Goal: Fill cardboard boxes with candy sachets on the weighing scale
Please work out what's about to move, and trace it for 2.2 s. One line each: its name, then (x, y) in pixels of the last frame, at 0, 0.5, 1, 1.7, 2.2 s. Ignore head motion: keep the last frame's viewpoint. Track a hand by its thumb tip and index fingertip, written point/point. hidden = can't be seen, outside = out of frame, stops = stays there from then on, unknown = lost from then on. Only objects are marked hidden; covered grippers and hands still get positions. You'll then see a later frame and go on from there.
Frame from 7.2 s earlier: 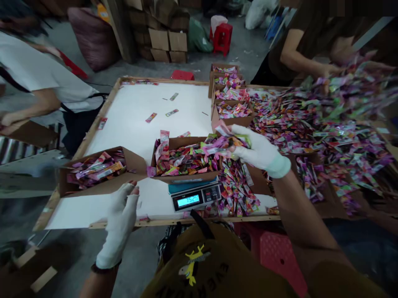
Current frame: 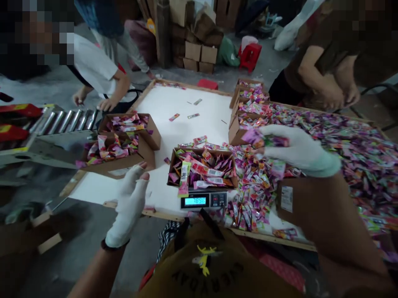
right hand: (260, 151)/(252, 139) (272, 190)/(264, 178) (213, 181)/(206, 165) (247, 171)/(240, 165) (211, 174)/(210, 175)

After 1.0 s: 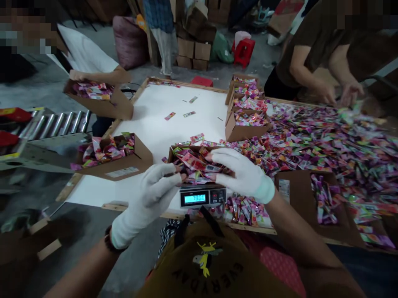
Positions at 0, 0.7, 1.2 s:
right hand: (210, 176)/(203, 161) (244, 165)/(237, 159) (209, 170)/(208, 172)

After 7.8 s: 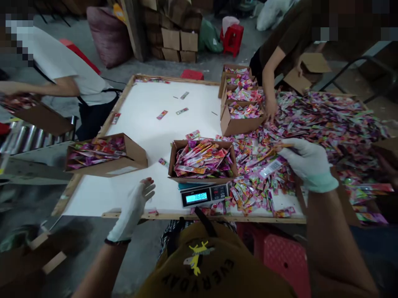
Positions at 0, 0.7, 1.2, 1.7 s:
small bunch of pink and orange sachets: (271, 161) (244, 165) (266, 162) hidden
right hand: (276, 149)/(274, 146) (250, 150)/(246, 148) (272, 143)/(272, 144) (250, 148)/(249, 144)

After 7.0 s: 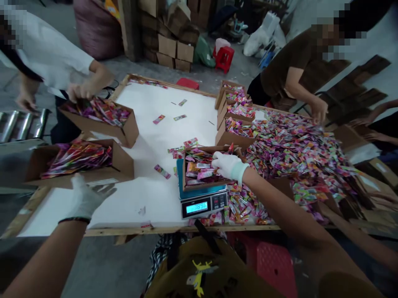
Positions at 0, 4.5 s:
cardboard box of candy sachets: (80, 163) (159, 130)
cardboard box of candy sachets: (210, 166) (161, 158)
left hand: (81, 174)/(97, 178) (174, 187)/(174, 189)
right hand: (219, 170)/(215, 170) (243, 164)/(236, 161)

